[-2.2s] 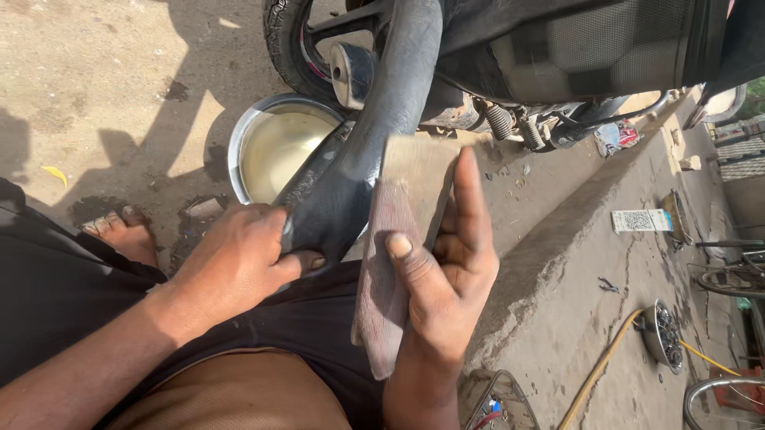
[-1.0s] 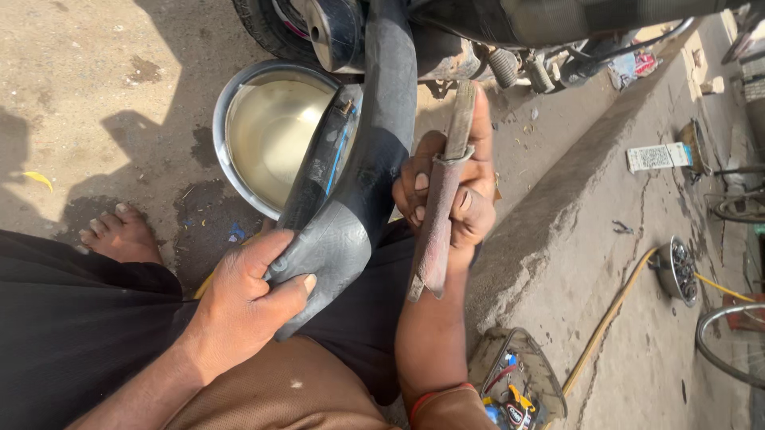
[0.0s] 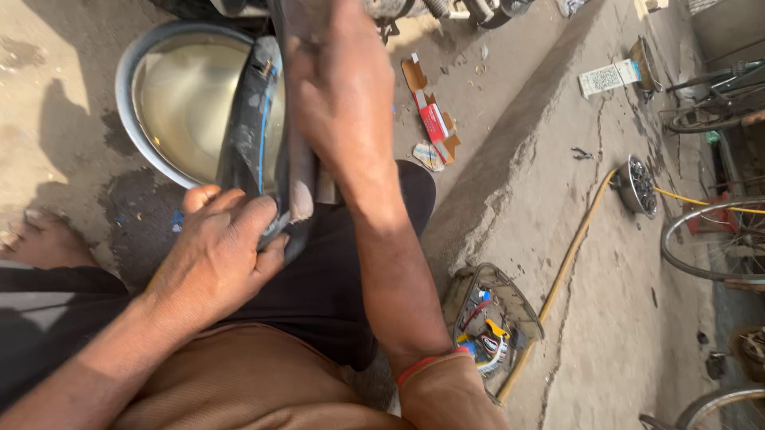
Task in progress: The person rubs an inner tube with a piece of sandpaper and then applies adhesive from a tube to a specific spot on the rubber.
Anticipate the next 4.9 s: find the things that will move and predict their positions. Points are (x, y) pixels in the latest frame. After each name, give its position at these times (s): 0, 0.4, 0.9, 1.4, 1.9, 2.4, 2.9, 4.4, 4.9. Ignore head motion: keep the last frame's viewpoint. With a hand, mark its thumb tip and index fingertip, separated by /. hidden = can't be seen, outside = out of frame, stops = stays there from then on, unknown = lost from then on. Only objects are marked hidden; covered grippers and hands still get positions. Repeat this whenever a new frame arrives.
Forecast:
black rubber inner tube: (265, 167) (254, 164) (293, 164) (301, 157) (334, 109) (300, 79) (293, 155) (312, 107) (219, 144)
sandpaper wrapped on wooden block: (299, 119) (281, 121) (354, 161) (339, 238) (333, 245) (333, 142) (368, 169) (287, 243) (276, 158)
left hand: (281, 248)/(273, 225) (272, 248)/(263, 227) (267, 249)/(245, 218) (275, 259)/(252, 228) (298, 232)/(288, 204) (295, 241)/(286, 200) (237, 263)/(229, 205) (277, 249)/(260, 225) (272, 253)/(255, 235)
right hand: (315, 79)/outside (284, 69)/outside (349, 108)/(391, 20) (337, 227)/(383, 145) (364, 194)/(429, 112) (339, 118)/(378, 23) (385, 143)/(393, 79) (286, 182)/(312, 88) (283, 128)/(311, 45)

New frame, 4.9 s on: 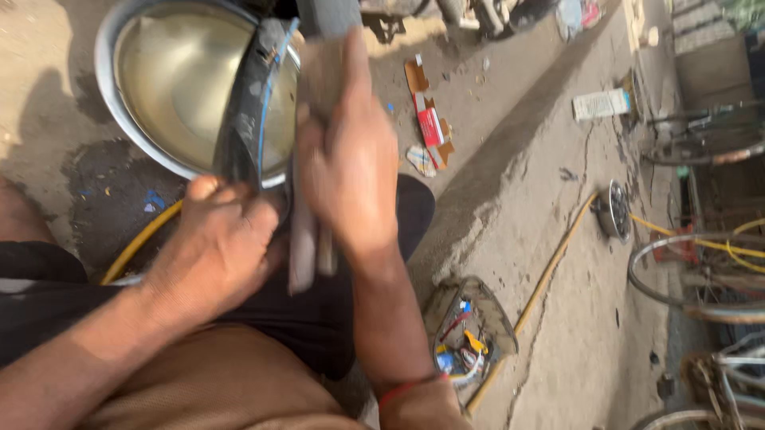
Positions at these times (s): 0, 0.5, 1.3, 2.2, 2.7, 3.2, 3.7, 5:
black rubber inner tube: (249, 131) (293, 165) (247, 156) (235, 139) (263, 153) (299, 166) (256, 125) (291, 158)
sandpaper wrapped on wooden block: (311, 155) (339, 102) (309, 126) (289, 141) (332, 109) (376, 117) (313, 125) (350, 102)
left hand: (282, 248)/(270, 227) (255, 228)/(235, 191) (181, 214)/(165, 184) (232, 220)/(233, 184) (251, 220)/(246, 190) (262, 220)/(247, 185) (262, 219)/(250, 199) (254, 233)/(229, 200)
right hand: (323, 127)/(367, 53) (332, 45)/outside (307, 96)/(297, 40) (300, 91)/(361, 18) (340, 63)/(394, 2) (375, 78)/(426, 11) (329, 97)/(388, 17) (357, 82)/(397, 11)

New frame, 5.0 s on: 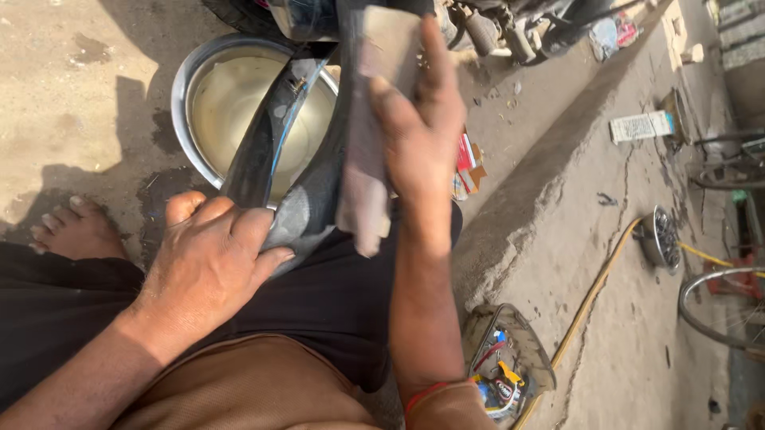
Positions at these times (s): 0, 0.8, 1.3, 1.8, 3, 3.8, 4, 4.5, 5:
black rubber inner tube: (317, 185) (268, 161) (317, 158) (347, 173) (363, 115) (348, 175) (273, 144) (343, 159) (352, 173)
sandpaper wrapped on wooden block: (371, 131) (307, 153) (379, 199) (438, 248) (348, 227) (386, 224) (347, 142) (386, 151) (391, 208)
left hand: (283, 256)/(260, 226) (243, 204)/(228, 185) (271, 247)/(258, 235) (302, 263)/(276, 235) (291, 252)/(280, 225) (292, 255)/(283, 232) (297, 255)/(288, 238) (299, 252)/(291, 233) (301, 263)/(287, 247)
right hand: (377, 113)/(413, 45) (306, 129)/(315, 86) (384, 172)/(364, 106) (408, 231)/(464, 164) (335, 175)/(377, 105) (377, 204)/(426, 139) (356, 116)/(398, 65) (384, 132)/(437, 85) (383, 195)/(429, 138)

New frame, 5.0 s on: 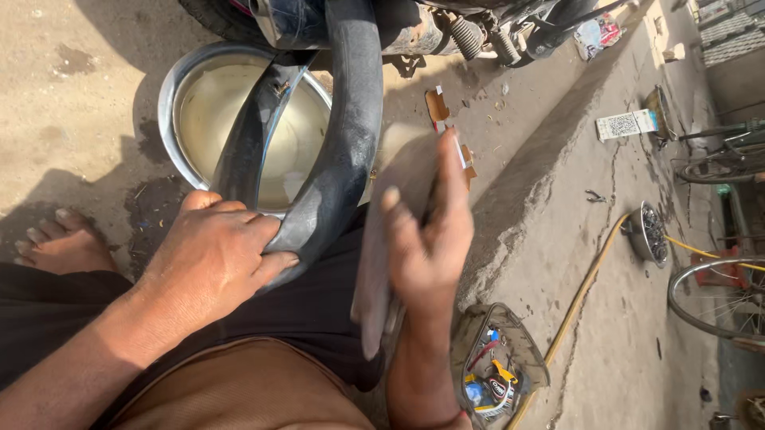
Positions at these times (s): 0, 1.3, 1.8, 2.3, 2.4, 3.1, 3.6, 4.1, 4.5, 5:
black rubber inner tube: (341, 167) hidden hidden hidden (286, 193) (285, 177) (274, 175) (258, 174) (262, 173) (272, 172)
sandpaper wrapped on wooden block: (385, 233) (569, 304) (539, 318) (539, 318) (539, 318) hidden hidden hidden hidden hidden
red and yellow adhesive tube: (502, 371) (502, 371) (502, 371) (512, 323) (500, 344) hidden hidden hidden outside outside
right hand: (376, 197)/(425, 135) (566, 290)/(601, 264) (492, 311)/(489, 308) (507, 364)/(525, 316) (509, 376)/(529, 332) (309, 340)/(326, 306) (339, 266)/(347, 241) (302, 257)/(312, 238) (290, 262)/(295, 248) (312, 254)/(323, 233)

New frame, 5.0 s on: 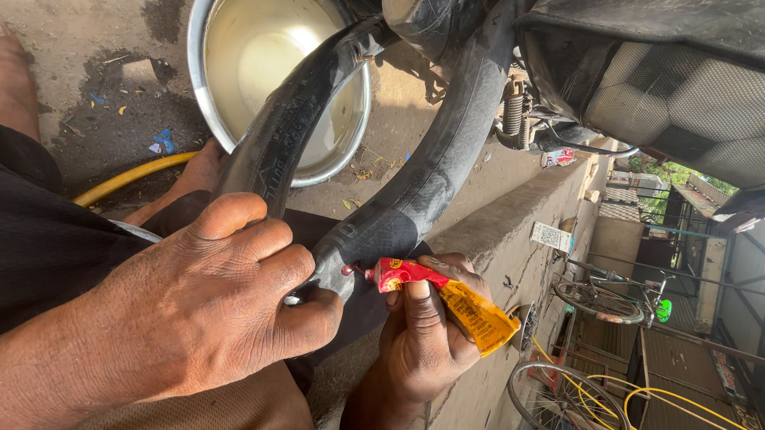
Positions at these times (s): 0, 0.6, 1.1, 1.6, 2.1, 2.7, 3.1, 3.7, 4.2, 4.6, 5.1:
black rubber inner tube: (418, 191) (418, 193) (424, 204) (420, 205) (419, 207) (414, 207) (411, 198) (405, 206) (410, 205) (424, 206) (423, 192)
red and yellow adhesive tube: (448, 294) (422, 344) (374, 375) (433, 347) (373, 369) (348, 355) (351, 366) (460, 373) (413, 321) (367, 343) (375, 334)
left hand: (289, 314)/(309, 310) (283, 312)/(315, 313) (279, 324)/(307, 307) (298, 338)/(299, 283) (289, 341)/(301, 268) (284, 338)/(298, 271) (273, 330)/(285, 256) (277, 330)/(270, 252) (286, 344)/(283, 287) (277, 337)/(306, 303) (293, 342)/(304, 308)
right hand: (421, 282)/(436, 266) (402, 336)/(421, 316) (352, 351)/(372, 330) (425, 349)/(416, 323) (347, 362)/(351, 354) (340, 361)/(356, 355) (336, 365)/(354, 359) (444, 380)/(433, 355) (404, 324)/(404, 307) (346, 336)/(362, 317) (358, 323)/(372, 309)

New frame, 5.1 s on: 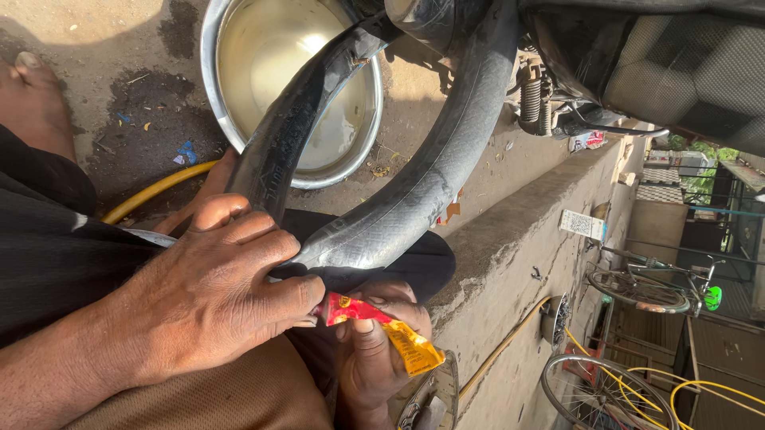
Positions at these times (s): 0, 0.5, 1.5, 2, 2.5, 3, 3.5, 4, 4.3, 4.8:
black rubber inner tube: (424, 185) (417, 181) (420, 177) (419, 187) (424, 191) (418, 197) (416, 200) (409, 196) (414, 193) (382, 193)
red and yellow adhesive tube: (385, 324) (410, 268) (432, 325) (374, 351) (424, 325) (396, 359) (362, 347) (339, 347) (339, 352) (501, 287)
left hand: (307, 332)/(316, 300) (310, 343)/(313, 306) (307, 343)/(320, 302) (306, 338)/(317, 302) (298, 353)/(302, 285) (298, 324)/(294, 276) (294, 321)/(303, 270) (289, 319)/(292, 267) (286, 312)/(286, 263) (267, 305)/(252, 212)
right hand: (367, 313)/(381, 300) (385, 258)/(398, 249) (415, 310)/(435, 307) (358, 323)/(374, 318) (411, 321)/(416, 310) (402, 364)/(378, 342) (348, 335)/(364, 328) (338, 341)/(352, 331) (333, 345)/(347, 332) (511, 295)/(491, 279)

